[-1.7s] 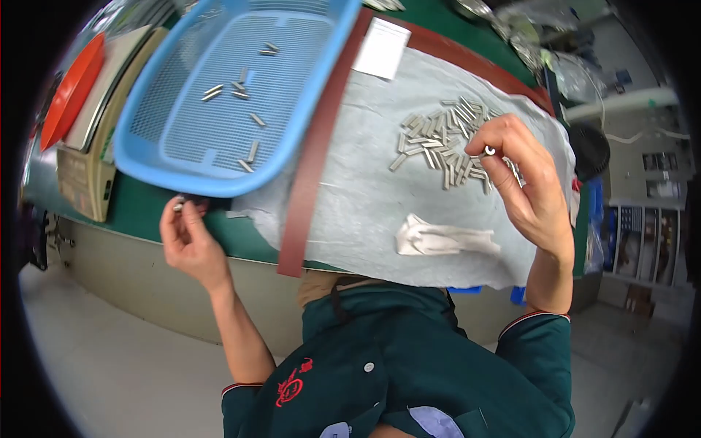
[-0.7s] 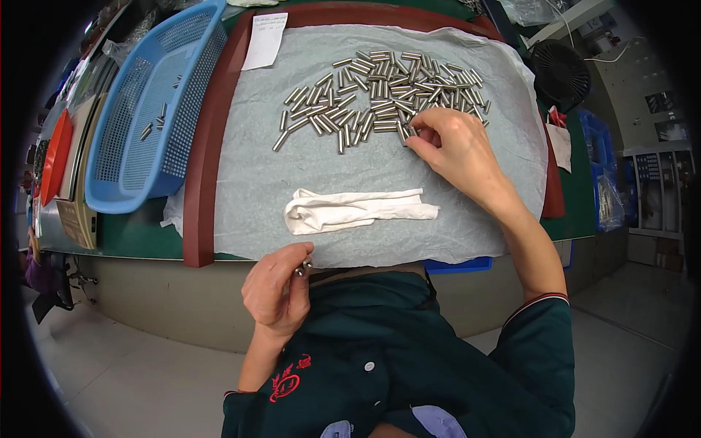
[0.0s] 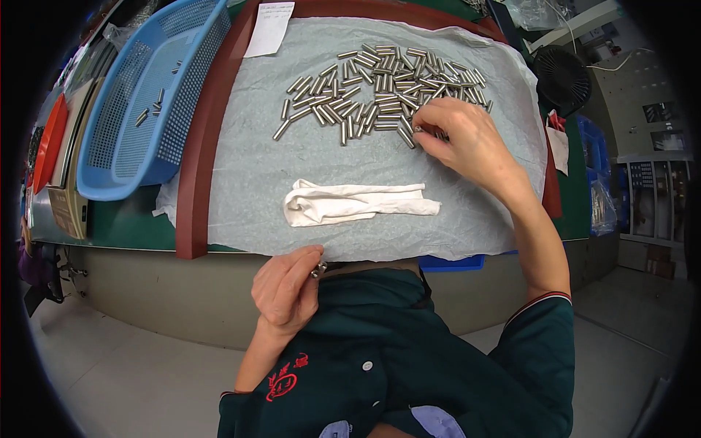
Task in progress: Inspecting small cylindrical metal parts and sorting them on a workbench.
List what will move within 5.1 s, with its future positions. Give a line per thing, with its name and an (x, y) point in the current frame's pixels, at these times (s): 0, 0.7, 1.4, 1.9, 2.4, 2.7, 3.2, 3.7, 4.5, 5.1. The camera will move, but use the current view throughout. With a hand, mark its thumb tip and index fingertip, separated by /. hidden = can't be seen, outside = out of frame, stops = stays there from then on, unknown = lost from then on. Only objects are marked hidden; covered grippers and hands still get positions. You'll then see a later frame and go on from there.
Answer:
bunch of small steel cylinders: (319, 269) (313, 272) (315, 270) (316, 271) (308, 268) (291, 286) (271, 294) (275, 293) stops
left hand: (307, 263)/(310, 253) (301, 265)/(304, 254) (306, 265)/(308, 254) (307, 265)/(310, 254) (302, 265)/(303, 255) (290, 288)/(288, 279) (266, 303)/(265, 294) stops
right hand: (421, 135)/(422, 127) (413, 148)/(412, 144) (385, 134)/(391, 127) (389, 137)/(393, 132) (392, 137)/(388, 127) (346, 289)/(329, 281) (277, 297)/(267, 291) stops

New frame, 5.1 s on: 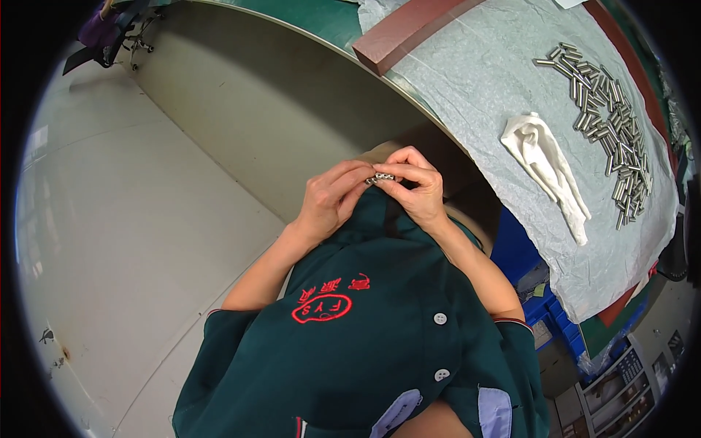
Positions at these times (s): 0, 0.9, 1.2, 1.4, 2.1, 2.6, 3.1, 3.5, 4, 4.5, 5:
bunch of small steel cylinders: (380, 177) (379, 173) (380, 174) (380, 171) (410, 181) (417, 184) (419, 187) (423, 190) stops
left hand: (362, 183)/(368, 172) (365, 177)/(370, 168) (366, 176)/(371, 167) (367, 179)/(373, 169) (403, 191)/(409, 175) (408, 192)/(418, 179) (414, 196)/(423, 184) (418, 191)/(428, 190) (418, 173)/(431, 189) (410, 176)/(430, 191) (407, 173)/(430, 187)
right hand: (375, 183)/(371, 167) (375, 180)/(375, 166) (376, 179)/(378, 166) (378, 179)/(381, 170) (417, 185)/(409, 185) (422, 188)/(418, 189) (427, 191)/(423, 193) (431, 194)/(430, 196) (441, 192)/(436, 199) stops

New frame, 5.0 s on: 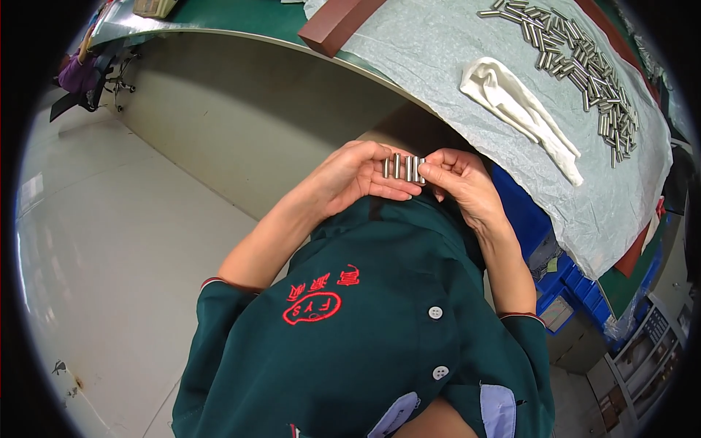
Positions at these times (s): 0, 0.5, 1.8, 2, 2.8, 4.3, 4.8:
bunch of small steel cylinders: (405, 168) (404, 168) (236, 20) outside outside stops
left hand: (381, 150)/(409, 161) (384, 147)/(409, 161) (238, 20)/(269, 19) outside outside stops
right hand: (417, 166)/(418, 173) (421, 167)/(417, 171) (421, 214)/(424, 211) (426, 227)/(430, 224) (542, 241)/(548, 238) unknown

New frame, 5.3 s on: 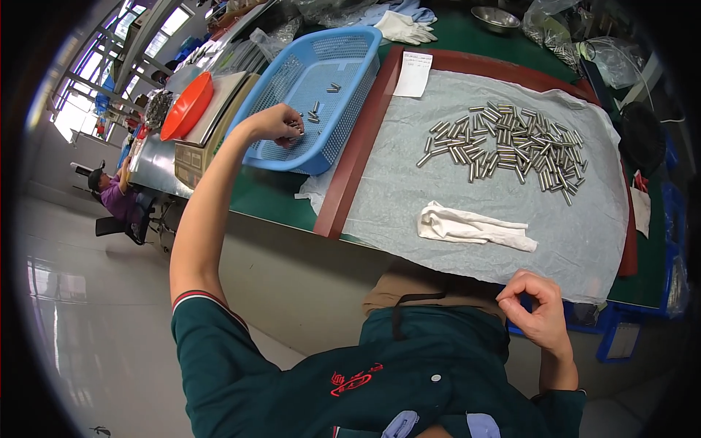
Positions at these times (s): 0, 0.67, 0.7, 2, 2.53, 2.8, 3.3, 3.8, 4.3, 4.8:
bunch of small steel cylinders: (296, 126) (282, 128) (282, 130) (311, 123) stops
left hand: (295, 136)/(296, 137) (286, 138)/(286, 139) (285, 140)/(285, 140) (216, 173)/(213, 170) (268, 219)/(271, 211) (412, 186)/(414, 179) (455, 175)/(461, 166) (459, 179)/(469, 166) (463, 179)/(471, 169) (460, 184)/(465, 172)

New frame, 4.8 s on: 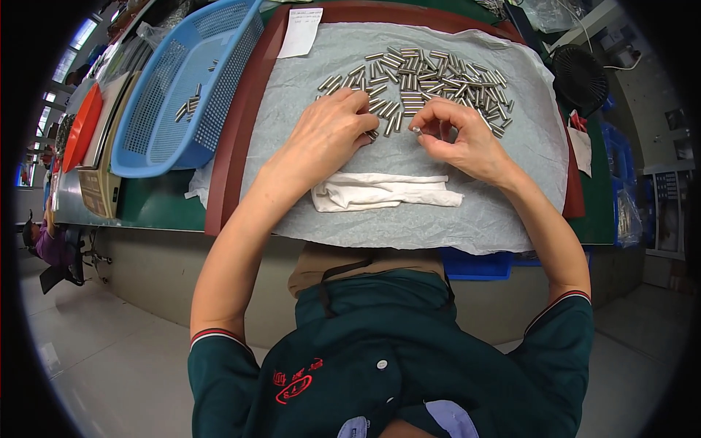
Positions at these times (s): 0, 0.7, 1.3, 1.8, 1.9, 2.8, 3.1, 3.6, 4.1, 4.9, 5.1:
bunch of small steel cylinders: (371, 135) (372, 136) (374, 127) (400, 125) (400, 126) hidden hidden (285, 260) (291, 284) (296, 282) (296, 283)
left hand: (362, 140)/(367, 126) (363, 140)/(362, 131) (365, 133)/(363, 125) (383, 129)/(381, 124) (380, 129)/(380, 125) (378, 138)/(376, 134) (376, 138)/(376, 133) (280, 260)/(281, 246) (287, 291)/(286, 281) (293, 288)/(290, 278) (292, 289)/(289, 278)
right hand: (420, 140)/(411, 130) (432, 142)/(434, 139) (401, 120)/(410, 115) (407, 134)/(409, 124) (409, 134)/(410, 125) (416, 135)/(415, 133) (413, 135)/(415, 133) (322, 292)/(311, 284) (299, 286)/(292, 280) (306, 283)/(294, 277) (306, 284)/(294, 278)

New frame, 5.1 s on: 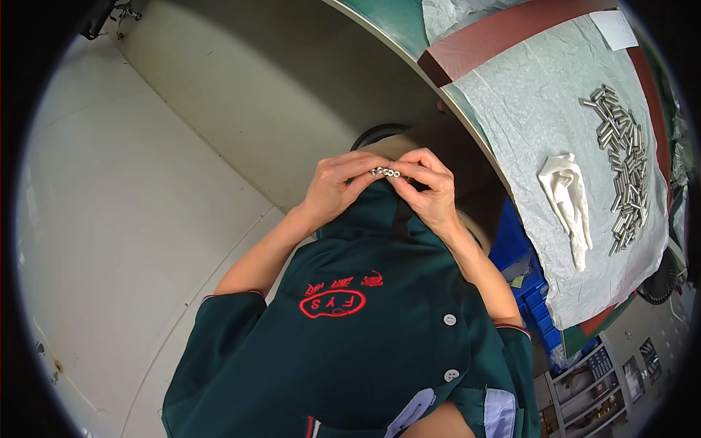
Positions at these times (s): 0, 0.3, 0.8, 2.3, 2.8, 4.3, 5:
bunch of small steel cylinders: (384, 172) (385, 172) (387, 175) (398, 172) (401, 173) (421, 184) (422, 185)
left hand: (375, 175)/(383, 162) (376, 176)/(383, 164) (377, 178)/(383, 166) (387, 177)/(394, 166) (392, 178)/(400, 170) (419, 193)/(425, 185) (420, 190)/(430, 186)
right hand: (390, 180)/(386, 166) (388, 179)/(385, 166) (389, 181)/(388, 168) (401, 182)/(402, 171) (401, 183)/(407, 178) (426, 196)/(426, 191) (424, 194)/(433, 193)

